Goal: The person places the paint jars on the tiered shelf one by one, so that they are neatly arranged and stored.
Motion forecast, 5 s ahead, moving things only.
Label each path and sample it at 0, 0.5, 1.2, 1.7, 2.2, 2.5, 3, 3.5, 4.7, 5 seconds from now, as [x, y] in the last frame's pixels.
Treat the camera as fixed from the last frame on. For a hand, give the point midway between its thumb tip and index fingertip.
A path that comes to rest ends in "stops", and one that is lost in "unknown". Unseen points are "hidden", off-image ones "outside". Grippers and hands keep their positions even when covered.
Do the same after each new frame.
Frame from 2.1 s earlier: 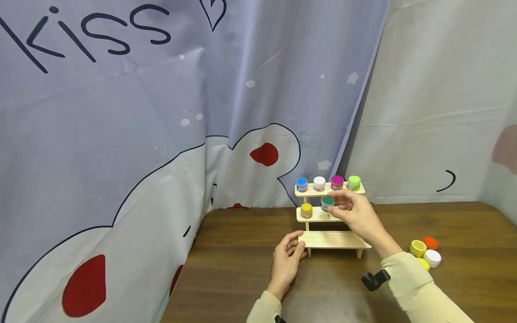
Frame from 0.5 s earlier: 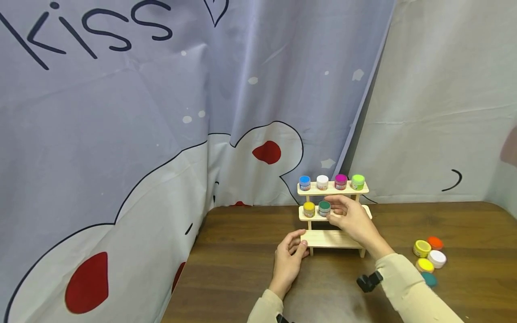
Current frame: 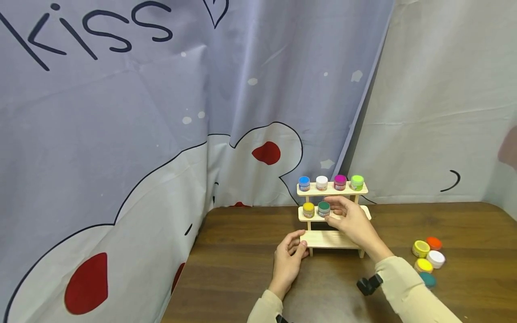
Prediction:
right hand: [321, 206] [325, 203] [367, 190] [411, 194] [437, 214] [439, 231] [435, 249] [430, 253] stops

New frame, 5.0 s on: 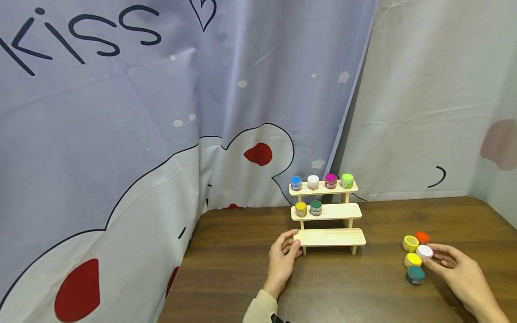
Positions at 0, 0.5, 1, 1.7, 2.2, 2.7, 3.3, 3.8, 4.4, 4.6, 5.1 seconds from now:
white paint jar: [424, 252] [424, 253] [427, 251] [423, 224] [396, 204] [366, 195] [341, 199] [335, 204] stops
right hand: [417, 248] [418, 248] [421, 248] [416, 221] [391, 202] [362, 194] [338, 198] [332, 201] stops

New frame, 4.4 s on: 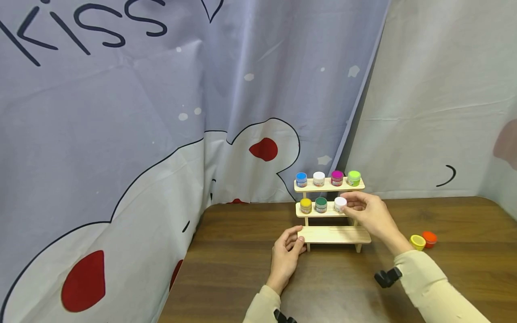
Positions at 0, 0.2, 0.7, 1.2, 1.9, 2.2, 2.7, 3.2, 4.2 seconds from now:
right hand: [336, 202] [336, 202] [336, 203] [336, 203] [335, 203] [337, 204] [338, 204] [340, 202] [388, 191]

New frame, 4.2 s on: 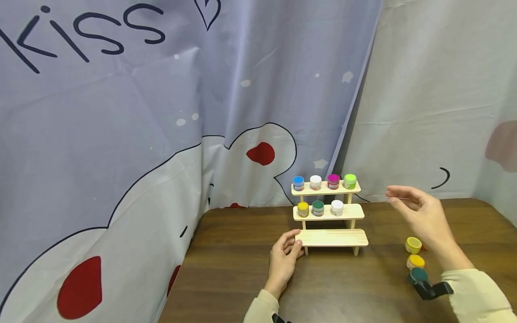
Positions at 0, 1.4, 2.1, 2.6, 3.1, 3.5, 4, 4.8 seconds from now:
orange paint jar: [425, 240] [425, 240] [425, 239] [425, 239] [425, 240] [425, 240] [426, 240] [423, 224]
right hand: [383, 193] [417, 225] [414, 234] [413, 235] [415, 235] [416, 237] [416, 237] [414, 221]

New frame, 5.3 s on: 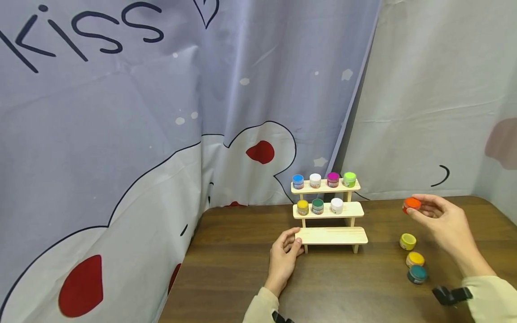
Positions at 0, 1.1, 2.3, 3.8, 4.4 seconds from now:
orange paint jar: [412, 205] [372, 200] [355, 204] stops
right hand: [403, 203] [365, 198] [349, 201] stops

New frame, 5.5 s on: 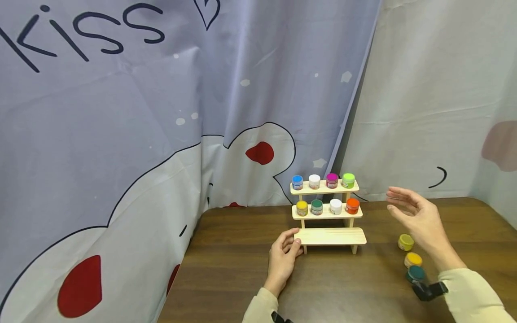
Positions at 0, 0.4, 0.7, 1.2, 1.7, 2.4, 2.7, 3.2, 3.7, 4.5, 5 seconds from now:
pale yellow paint jar: [406, 242] [406, 242] [406, 242] [406, 242] [406, 241] [406, 240] [405, 239] [405, 239] [404, 230] [383, 200] [362, 195]
right hand: [382, 197] [399, 209] [403, 219] [401, 232] [398, 236] [399, 240] [398, 237] [399, 238] [398, 229] [380, 200] [359, 194]

